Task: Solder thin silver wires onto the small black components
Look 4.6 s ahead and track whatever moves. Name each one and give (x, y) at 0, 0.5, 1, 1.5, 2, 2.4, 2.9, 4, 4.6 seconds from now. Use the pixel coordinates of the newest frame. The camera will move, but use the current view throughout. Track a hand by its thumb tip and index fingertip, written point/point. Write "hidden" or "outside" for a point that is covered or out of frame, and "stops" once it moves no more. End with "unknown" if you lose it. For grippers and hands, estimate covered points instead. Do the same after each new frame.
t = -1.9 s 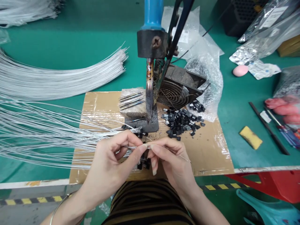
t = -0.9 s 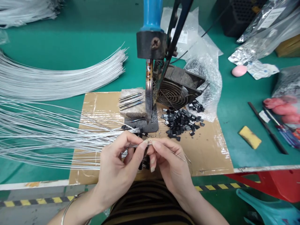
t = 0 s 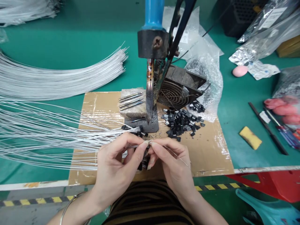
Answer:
thin silver-white wire pair: (131, 146) (133, 148) (134, 148) (132, 144) (131, 144) (132, 142) (135, 144) (133, 136) (132, 128)
small black component: hidden hidden hidden hidden (195, 134) (171, 135) (153, 141) (152, 132) (151, 125)
strand of solder wire: (177, 156) (179, 152) (178, 155) (223, 164) (226, 161) (199, 149) (185, 155) (177, 150) (174, 147)
left hand: (144, 145)/(146, 150) (144, 146)/(145, 150) (145, 145)/(146, 148) (142, 140)/(144, 141) (143, 141)/(145, 143) (142, 139)/(145, 140) (147, 142)/(149, 146) (146, 134)/(147, 137) (145, 126)/(145, 129)
right hand: (153, 145)/(151, 145) (155, 144)/(153, 148) (155, 144)/(153, 144) (193, 133)/(195, 132) (195, 134)/(200, 133) (175, 136)/(175, 133) (156, 138)/(153, 137) (173, 138)/(172, 150) (161, 135)/(166, 143)

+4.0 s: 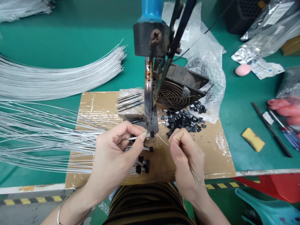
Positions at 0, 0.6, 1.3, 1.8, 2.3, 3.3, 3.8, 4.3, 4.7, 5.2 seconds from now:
thin silver-white wire pair: (131, 139) (130, 131) stops
small black component: (151, 134) (150, 127) stops
left hand: (145, 136)/(146, 140) (144, 129)/(144, 132) (143, 127)/(143, 129) (143, 127)/(142, 129) (143, 128)/(142, 130) (144, 128)/(143, 131) stops
right hand: (173, 141)/(172, 154) (161, 138)/(166, 147) (159, 136)/(165, 145) (160, 136)/(165, 146) (159, 137)/(164, 145) (158, 137)/(162, 146) stops

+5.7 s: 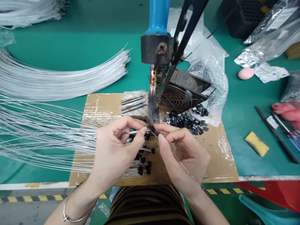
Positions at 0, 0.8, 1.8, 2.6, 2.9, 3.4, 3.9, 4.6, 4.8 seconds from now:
thin silver-white wire pair: (133, 133) (133, 134) (133, 133) (133, 133) (133, 134) (133, 135) (125, 133) hidden hidden
thin silver-white wire pair: hidden hidden hidden hidden hidden hidden hidden (91, 81) (85, 76)
small black component: (152, 129) (152, 130) (152, 130) (152, 130) (152, 131) (152, 132) (142, 133) hidden hidden
strand of solder wire: (175, 156) (175, 157) (174, 158) (174, 157) (174, 158) (175, 158) (234, 144) (228, 141) (227, 141)
left hand: (147, 130)/(145, 134) (145, 130)/(145, 134) (146, 131)/(147, 135) (146, 131)/(147, 135) (146, 131)/(147, 135) (145, 133)/(145, 137) (121, 134)/(123, 131) (96, 81)/(94, 83) (83, 81)/(82, 82)
right hand: (159, 140)/(162, 146) (158, 140)/(161, 146) (158, 140)/(160, 145) (158, 139)/(160, 144) (158, 139)/(159, 144) (160, 140)/(161, 145) (254, 140)/(223, 131) (245, 136)/(219, 135) (243, 135)/(218, 134)

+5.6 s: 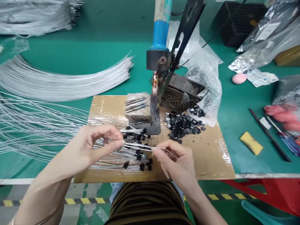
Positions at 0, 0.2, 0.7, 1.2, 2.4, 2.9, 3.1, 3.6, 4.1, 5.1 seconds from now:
strand of solder wire: (177, 159) (180, 159) (176, 162) (180, 146) (177, 158) (177, 155) stops
left hand: (123, 142)/(120, 149) (121, 142)/(117, 148) (148, 148)/(149, 155) (147, 140)/(144, 146) (146, 140)/(146, 145) (145, 140)/(144, 145) (146, 142)/(145, 147) (147, 143)/(146, 150) (146, 142)/(147, 148) (145, 139)/(146, 144)
right hand: (152, 148)/(155, 157) (156, 147)/(159, 157) (155, 149)/(155, 159) (190, 135)/(163, 139) (153, 144)/(150, 145) (154, 143)/(151, 141) (154, 142)/(151, 142) (156, 142)/(153, 144) (156, 140)/(152, 144) (154, 140)/(152, 138)

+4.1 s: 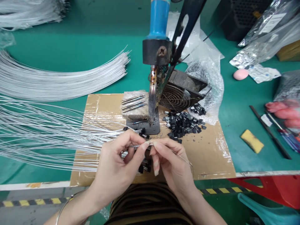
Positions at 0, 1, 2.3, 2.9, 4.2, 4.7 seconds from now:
small black component: hidden hidden hidden hidden (166, 139) (153, 142)
strand of solder wire: (180, 157) (179, 156) (179, 156) (215, 159) (191, 152) (180, 154)
left hand: (145, 144)/(146, 150) (144, 141)/(145, 146) (145, 143)/(145, 147) (142, 141)/(144, 141) (145, 141)/(146, 143) (148, 143)/(151, 147)
right hand: (155, 142)/(151, 146) (153, 142)/(151, 140) (156, 142)/(153, 144) (203, 139)/(187, 140) (166, 135)/(166, 137) (155, 136)/(156, 141)

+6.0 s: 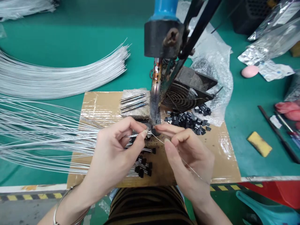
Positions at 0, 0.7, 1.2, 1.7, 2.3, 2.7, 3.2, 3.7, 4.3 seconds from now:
right hand: (167, 142)/(171, 151) (165, 138)/(170, 149) (165, 138)/(170, 148) (164, 139)/(169, 149) (163, 140)/(167, 149) (163, 141)/(167, 148) (162, 141)/(166, 148) (162, 140)/(165, 148) (160, 142)/(163, 148)

